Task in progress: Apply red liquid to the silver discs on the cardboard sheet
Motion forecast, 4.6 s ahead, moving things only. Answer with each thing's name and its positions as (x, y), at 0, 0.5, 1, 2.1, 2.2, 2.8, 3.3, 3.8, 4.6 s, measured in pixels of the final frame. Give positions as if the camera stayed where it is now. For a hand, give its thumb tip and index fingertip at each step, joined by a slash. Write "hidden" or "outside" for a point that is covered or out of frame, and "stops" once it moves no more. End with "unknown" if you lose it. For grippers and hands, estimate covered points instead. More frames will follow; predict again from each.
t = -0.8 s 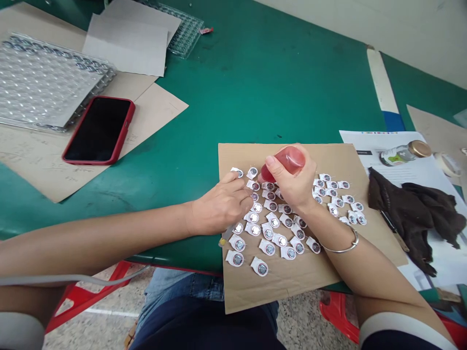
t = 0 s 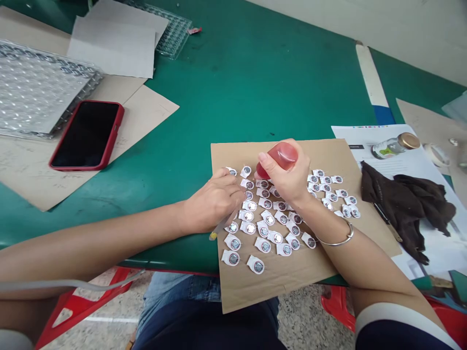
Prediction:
red squeeze bottle: (277, 159) (277, 160) (274, 157) (286, 185) (285, 185) (284, 185) (286, 183) (289, 182) (291, 181)
metal tweezers: (227, 220) (224, 214) (225, 193) (221, 169) stops
left hand: (245, 202)/(236, 206) (244, 199)/(239, 203) (243, 191)/(246, 197) (243, 185)/(242, 183) stops
right hand: (258, 157)/(271, 155) (257, 158)/(271, 155) (254, 157)/(269, 153) (268, 186)/(273, 176) (266, 187)/(273, 176) (266, 186)/(273, 177) (267, 185)/(272, 176) (272, 181)/(276, 174) (274, 179)/(277, 174)

